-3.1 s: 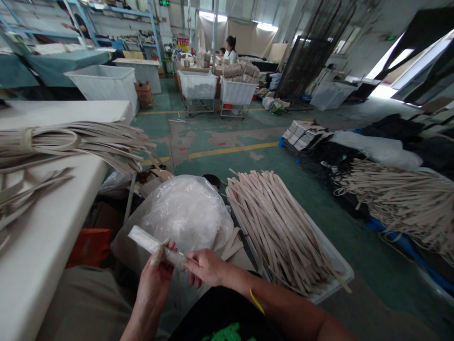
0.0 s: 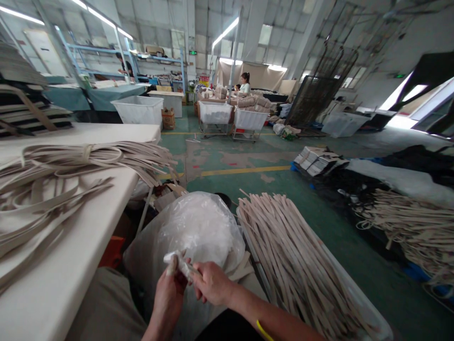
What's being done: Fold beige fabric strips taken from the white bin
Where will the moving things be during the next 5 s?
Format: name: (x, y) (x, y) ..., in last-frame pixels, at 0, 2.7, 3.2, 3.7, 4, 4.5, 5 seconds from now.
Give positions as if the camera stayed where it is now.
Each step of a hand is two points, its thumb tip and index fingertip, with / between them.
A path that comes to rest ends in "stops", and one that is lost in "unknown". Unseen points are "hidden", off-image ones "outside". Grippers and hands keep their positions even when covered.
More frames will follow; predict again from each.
beige fabric strip: (184, 267) hidden (154, 271) (163, 269) (160, 272) (164, 267) (157, 271)
clear plastic sleeve: (176, 260) hidden (146, 262) (141, 254) (137, 256) (170, 268) (170, 274)
right hand: (189, 273)/(189, 285) (210, 234)/(208, 233) (157, 280)/(164, 296) (167, 270)/(177, 281) (166, 273)/(179, 285) (170, 270)/(180, 283) (168, 276)/(178, 288)

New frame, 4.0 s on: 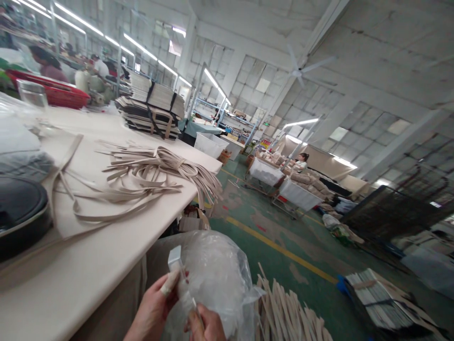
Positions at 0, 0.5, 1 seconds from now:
clear plastic sleeve: (177, 265) (194, 301) (190, 307)
left hand: (183, 280)/(188, 277) (188, 286)/(194, 286) (185, 278)/(189, 272)

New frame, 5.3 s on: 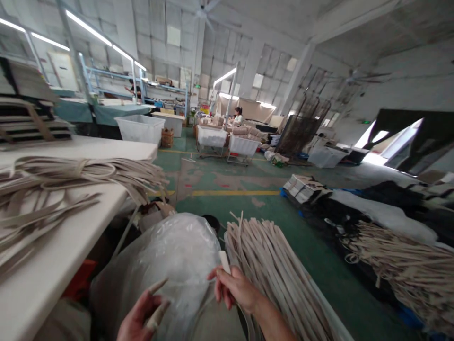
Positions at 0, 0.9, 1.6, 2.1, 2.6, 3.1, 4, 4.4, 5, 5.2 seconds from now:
beige fabric strip: (226, 267) (161, 269) (150, 251) (168, 226) (183, 258) (161, 309) (150, 297) (131, 307) (139, 300) (141, 298)
clear plastic sleeve: hidden (153, 310) (155, 308) (164, 282) (110, 288) (109, 317) (103, 304) (95, 298) (91, 302) (113, 294)
left hand: (167, 305)/(162, 285) (155, 308)/(153, 296) (171, 317)/(173, 319) (180, 335)/outside (138, 292)/(145, 300) (140, 294)/(148, 297) (135, 296)/(139, 290) (129, 302)/(143, 294) (130, 298)/(145, 288) (128, 296)/(146, 285)
right hand: (216, 266)/(207, 278) (144, 286)/(146, 292) (134, 262)/(141, 270) (152, 226)/(158, 231) (167, 261)/(172, 274) (140, 324)/outside (156, 300)/(150, 292) (142, 307)/(139, 286) (157, 294)/(153, 273) (154, 296)/(149, 274)

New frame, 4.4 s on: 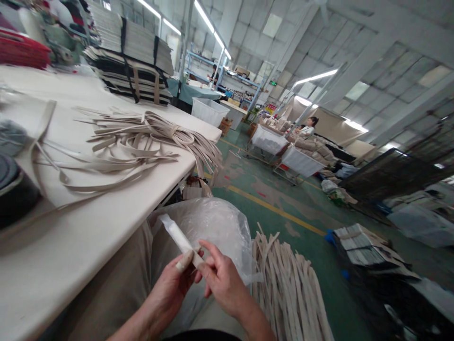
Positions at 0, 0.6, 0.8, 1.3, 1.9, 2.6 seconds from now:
beige fabric strip: (193, 255) (199, 254) (201, 254) (205, 258) (208, 255) (211, 268)
clear plastic sleeve: (174, 232) (172, 233) (185, 237) (185, 238) (189, 236) (200, 248)
left hand: (193, 250)/(200, 252) (196, 249)/(202, 247) (198, 247)/(204, 246) (200, 248)/(201, 245) (192, 246)/(198, 239) (205, 258)/(205, 255)
right hand: (203, 262)/(200, 243) (214, 260)/(211, 241) (212, 260)/(209, 239) (216, 264)/(210, 242) (221, 274)/(221, 249) (214, 269)/(207, 266)

